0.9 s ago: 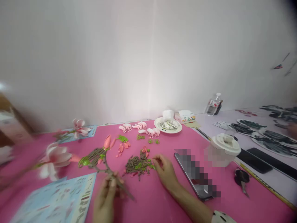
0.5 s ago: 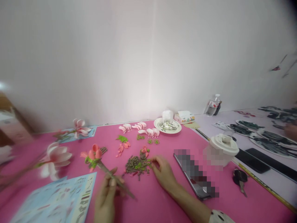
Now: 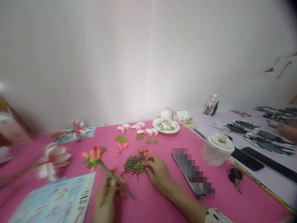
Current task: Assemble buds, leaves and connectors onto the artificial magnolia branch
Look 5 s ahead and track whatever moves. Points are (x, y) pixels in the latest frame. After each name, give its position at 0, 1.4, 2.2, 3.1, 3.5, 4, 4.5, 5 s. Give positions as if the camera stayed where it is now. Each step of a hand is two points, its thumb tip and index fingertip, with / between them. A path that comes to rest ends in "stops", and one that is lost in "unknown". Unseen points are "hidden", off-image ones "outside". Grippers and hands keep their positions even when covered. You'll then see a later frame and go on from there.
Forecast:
artificial magnolia branch with pink buds: (107, 170) (111, 170) (121, 170) (131, 177) stops
left hand: (116, 177)/(117, 171) (124, 180)/(120, 169) (131, 183)/(127, 176) (136, 188)/(133, 175) (137, 189)/(132, 177) (138, 188)/(129, 181) (132, 177)/(129, 180) (117, 139)/(116, 135)
right hand: (148, 167)/(144, 167) (149, 166)/(148, 165) (149, 166)/(148, 165) (151, 157)/(153, 166) (151, 157)/(153, 166) (151, 158)/(153, 166) (153, 159)/(154, 165) (153, 160)/(155, 166)

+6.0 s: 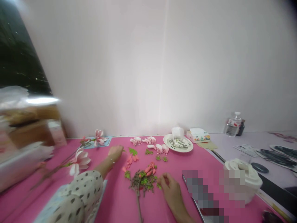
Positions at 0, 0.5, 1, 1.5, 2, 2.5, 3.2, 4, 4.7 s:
green plastic leaf: hidden (135, 195) (138, 212) outside (141, 222) outside outside outside outside
right hand: (161, 176)/(160, 182) (163, 177)/(160, 181) (154, 188)/(149, 181) outside outside outside outside outside outside

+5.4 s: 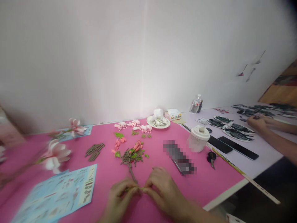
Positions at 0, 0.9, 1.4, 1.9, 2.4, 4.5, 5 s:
green plastic leaf: (139, 189) (136, 186) (139, 186) (137, 177) (136, 175) (129, 167) (129, 167)
left hand: (137, 187)/(140, 193) (136, 185)/(138, 191) (137, 186)/(140, 189) (133, 167)/(130, 174) (135, 165)/(130, 173) unknown
right hand: (144, 188)/(148, 192) (145, 184)/(144, 186) (146, 184)/(147, 189) (142, 177)/(141, 181) (142, 177)/(142, 181) (147, 148)/(143, 150) (144, 146)/(142, 148)

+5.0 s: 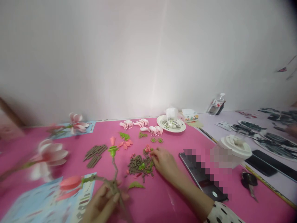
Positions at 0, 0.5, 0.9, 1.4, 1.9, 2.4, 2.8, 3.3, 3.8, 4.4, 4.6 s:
right hand: (154, 155)/(151, 157) (148, 150)/(150, 153) (148, 150)/(148, 152) (149, 151)/(146, 151) (147, 153)/(146, 155) (130, 168)/(127, 171) (124, 179)/(121, 181) (122, 183)/(120, 185) (122, 183)/(119, 185) (121, 183)/(117, 188) (121, 184)/(116, 189)

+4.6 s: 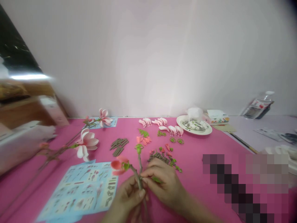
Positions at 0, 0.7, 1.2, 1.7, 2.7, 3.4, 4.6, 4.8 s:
green plastic leaf: (157, 180) hidden hidden hidden hidden (153, 179) (144, 179) (144, 179)
left hand: (146, 191)/(146, 186) (139, 179)/(145, 191) (136, 181)/(144, 193) (138, 182)/(143, 197) (137, 181)/(143, 198) (135, 179)/(138, 182) (135, 178)/(141, 190) (134, 178)/(143, 193)
right hand: (146, 176)/(141, 179) (146, 176)/(144, 179) (145, 178)/(142, 184) (145, 181)/(142, 189) (146, 183)/(145, 192) (160, 176)/(161, 181) (150, 178)/(146, 183) (151, 180)/(147, 184)

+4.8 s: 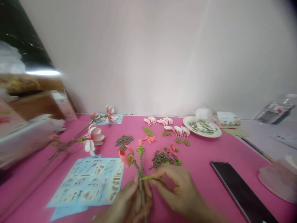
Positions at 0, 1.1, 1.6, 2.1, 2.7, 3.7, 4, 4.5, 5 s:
artificial magnolia branch with pink buds: (141, 179) (141, 179) (142, 180) (139, 174) (142, 178) (140, 177) (137, 174) (139, 176) (141, 178)
green plastic leaf: (150, 178) (153, 178) (154, 177) (148, 171) (150, 180) (150, 179) (149, 171) (149, 174) (151, 177)
left hand: (140, 176)/(148, 191) (140, 176)/(150, 195) (142, 177)/(150, 197) (139, 170)/(148, 186) (143, 175)/(151, 197) (140, 174)/(147, 193) (137, 169)/(145, 186) (138, 172)/(145, 190) (141, 176)/(147, 197)
right hand: (157, 179)/(153, 184) (151, 181)/(147, 179) (150, 177)/(150, 169) (154, 174)/(148, 176) (154, 173)/(149, 176) (153, 174)/(152, 168) (157, 172)/(153, 163) (158, 172)/(150, 173) (157, 172)/(152, 176)

